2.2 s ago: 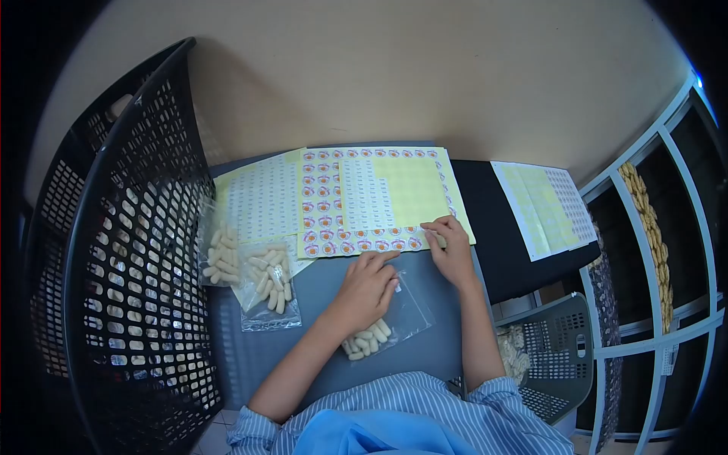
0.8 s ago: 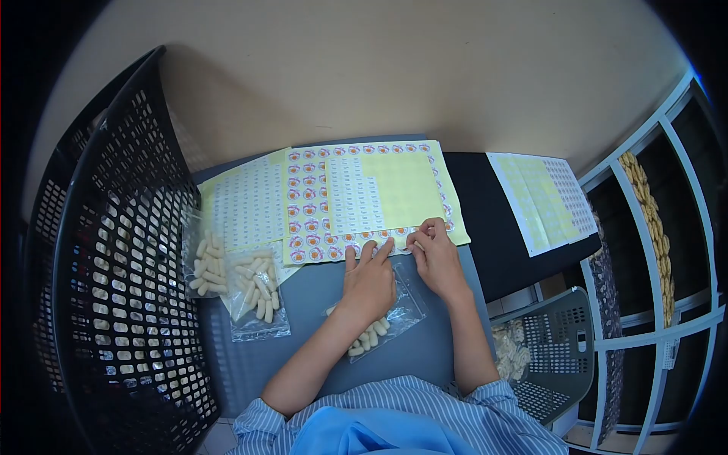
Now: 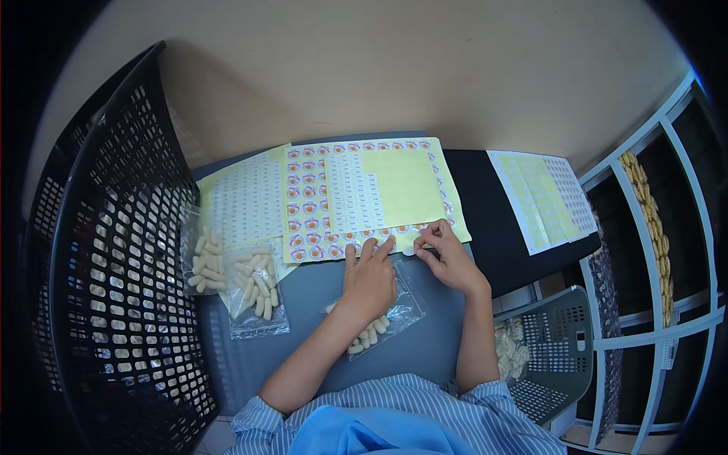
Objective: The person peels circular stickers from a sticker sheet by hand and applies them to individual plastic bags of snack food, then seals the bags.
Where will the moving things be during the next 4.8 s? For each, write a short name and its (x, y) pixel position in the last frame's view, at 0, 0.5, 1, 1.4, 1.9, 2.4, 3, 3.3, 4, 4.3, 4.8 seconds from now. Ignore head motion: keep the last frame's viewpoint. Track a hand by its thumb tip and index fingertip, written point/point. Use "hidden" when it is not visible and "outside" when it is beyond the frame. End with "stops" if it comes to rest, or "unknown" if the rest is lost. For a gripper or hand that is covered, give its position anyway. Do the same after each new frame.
clear zip bag of white snack sticks: (384, 317) (384, 317) (360, 274) (342, 268) (346, 275) (347, 277) (345, 273) (335, 263) (325, 266) (330, 264) (389, 255)
round pink and orange sticker: (414, 243) (433, 208) (400, 185) (352, 268) (349, 280) (348, 284) (346, 280) (338, 277) (325, 283) (334, 276) (396, 256)
right hand: (419, 254)/(419, 250) (439, 232)/(440, 215) (385, 264)/(404, 196) (361, 266)/(364, 262) (356, 275)/(357, 273) (354, 279)/(357, 274) (354, 283)/(346, 270) (344, 275)/(359, 228) (336, 288)/(329, 255) (338, 286)/(336, 248) (398, 261)/(412, 221)

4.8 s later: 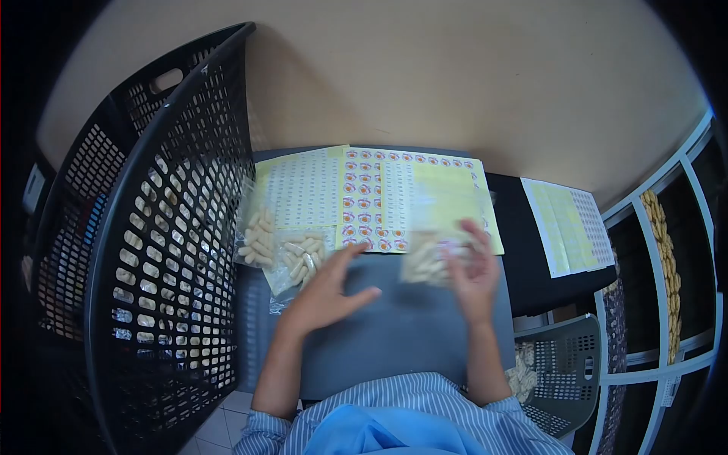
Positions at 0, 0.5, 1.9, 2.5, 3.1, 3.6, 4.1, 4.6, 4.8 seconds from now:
clear zip bag of white snack sticks: (437, 251) (516, 379) hidden hidden hidden hidden hidden hidden hidden
clear zip bag of white snack sticks: (301, 264) (301, 264) (382, 278) (408, 275) (423, 274) (426, 270) (418, 266) (417, 262) (405, 262)
left hand: (374, 292)/(363, 251) (285, 296)/(260, 277) (380, 269)/(370, 247) (411, 247)/(408, 237) (428, 249)/(425, 245) (427, 248)/(424, 244) (425, 248)/(408, 219) (404, 238)/(400, 200) (377, 241)/(375, 197)
right hand: (449, 254)/(465, 220) (530, 371)/(540, 386) (391, 266)/(394, 244) (425, 246)/(424, 239) (434, 250)/(437, 243) (444, 246)/(445, 243) (443, 246)/(443, 244) (454, 245)/(452, 244) (443, 248)/(437, 247)

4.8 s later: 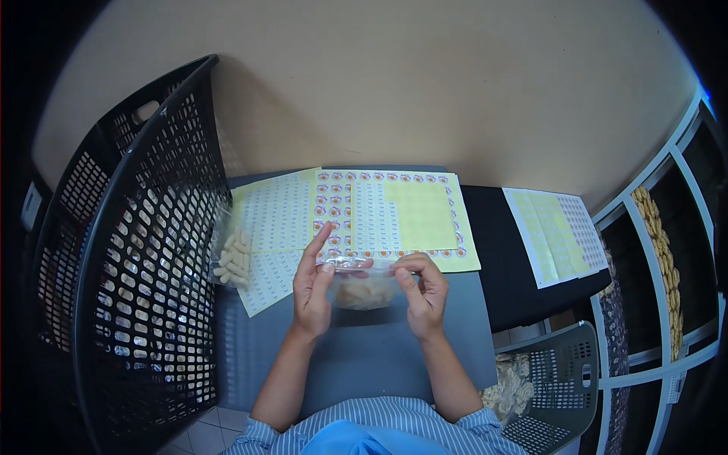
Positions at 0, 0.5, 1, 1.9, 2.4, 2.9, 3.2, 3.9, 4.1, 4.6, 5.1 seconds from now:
clear zip bag of white snack sticks: (363, 284) (363, 319) (377, 331) (377, 331) (377, 331) (377, 331) (377, 331) (380, 302) (380, 307) (380, 306) (372, 306)
small white label: hidden hidden hidden (391, 205) (394, 202) (424, 163) (424, 261) (366, 284) (363, 286) (360, 289) (350, 286)
left hand: (329, 266)/(326, 222) (354, 280)/(352, 263) (375, 240)/(367, 214) unknown
right hand: (399, 269)/(394, 268) (395, 238)/(401, 225) (394, 212)/(407, 198) (389, 211)/(397, 196) (391, 206)/(396, 199) (429, 177)/(432, 172) (411, 260)/(413, 260) (372, 287)/(373, 284) (370, 288)/(372, 288) (366, 289)/(370, 288) (377, 280)/(405, 253)

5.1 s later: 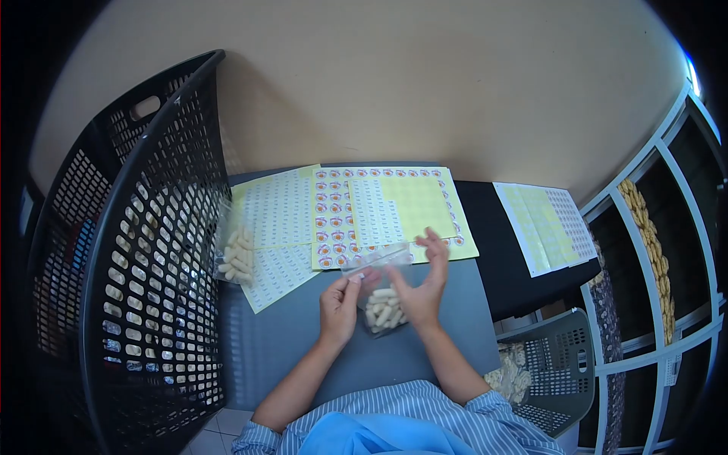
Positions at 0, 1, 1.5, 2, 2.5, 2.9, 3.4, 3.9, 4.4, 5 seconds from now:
clear zip bag of white snack sticks: (381, 293) (361, 301) (361, 301) (361, 301) (361, 301) (361, 301) (361, 301) (358, 283) (351, 271) (348, 266)
round pink and orange sticker: hidden (411, 260) (412, 258) (414, 256) (420, 249) (413, 248) (426, 241) (438, 241) (368, 265) (360, 269)
left hand: (359, 279)/(368, 268) (396, 291)/(394, 263) (397, 291)/(396, 266) (398, 293)/(398, 265) (398, 293)/(397, 266) (400, 293)/(397, 266) (390, 287)/(382, 253) (367, 310)/(356, 284) (354, 277)/(356, 261) (338, 270)/(356, 266)
right hand: (385, 268)/(412, 241) (409, 266)/(410, 260) (411, 261)/(413, 259) (414, 257)/(415, 256) (419, 251)/(420, 251) (422, 248)/(422, 248) (433, 242)/(433, 240) (435, 246)/(434, 244) (377, 272)/(378, 267) (367, 277)/(367, 271)

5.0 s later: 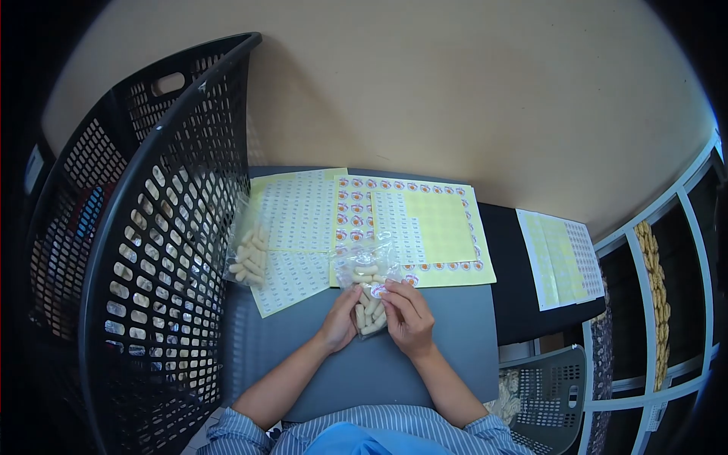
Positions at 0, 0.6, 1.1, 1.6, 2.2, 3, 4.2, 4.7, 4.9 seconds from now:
clear zip bag of white snack sticks: (369, 287) (365, 288) (371, 293) (376, 299) (409, 300) (547, 380) hidden hidden hidden
clear zip bag of white snack sticks: (248, 246) (248, 246) (248, 246) (248, 246) (248, 246) (245, 222) (385, 291) (391, 307) (389, 315)
round pink and orange sticker: (379, 290) (374, 294) (379, 301) (382, 303) (416, 309) hidden hidden hidden hidden
left hand: (355, 286)/(373, 284) (354, 286)/(374, 282) (377, 304)/(377, 288) (383, 315)/(378, 290) (401, 337)/(397, 290) (274, 275)/(267, 236) (372, 316)/(334, 274) (394, 325)/(391, 295) (387, 297)/(384, 279)
right hand: (385, 299)/(387, 294) (381, 303)/(380, 296) (382, 310)/(380, 292) (384, 308)/(388, 285) (409, 308)/(428, 294) (539, 387)/(554, 388) (417, 272)/(407, 267) (410, 285)/(408, 274) (404, 286)/(406, 281)

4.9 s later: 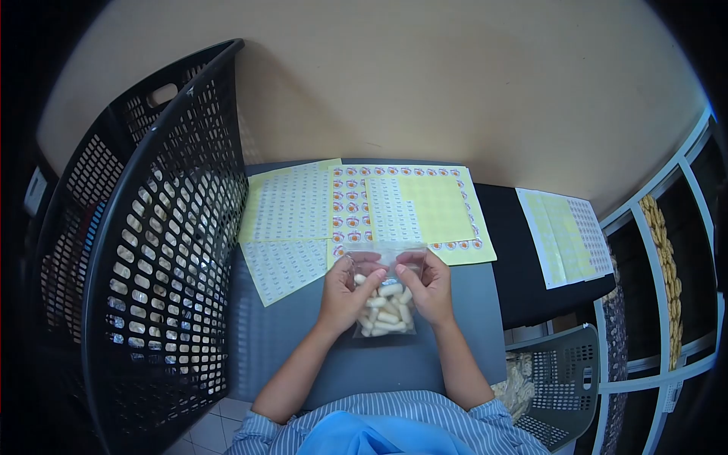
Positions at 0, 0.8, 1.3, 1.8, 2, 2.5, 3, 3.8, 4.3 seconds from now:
left hand: (380, 276)/(376, 258) (370, 277)/(347, 247) (360, 270)/(337, 243) (348, 265)/(327, 228) (357, 269)/(332, 227) (349, 263)/(330, 232) (356, 262)/(360, 244) (359, 263)/(367, 252) (358, 262)/(367, 248)
right hand: (395, 264)/(397, 258) (379, 278)/(382, 274) (387, 268)/(383, 265) (394, 263)/(389, 260) (388, 273)/(387, 268) (398, 275)/(388, 265) (412, 204)/(422, 188) (409, 207)/(415, 194) (411, 205)/(413, 198)

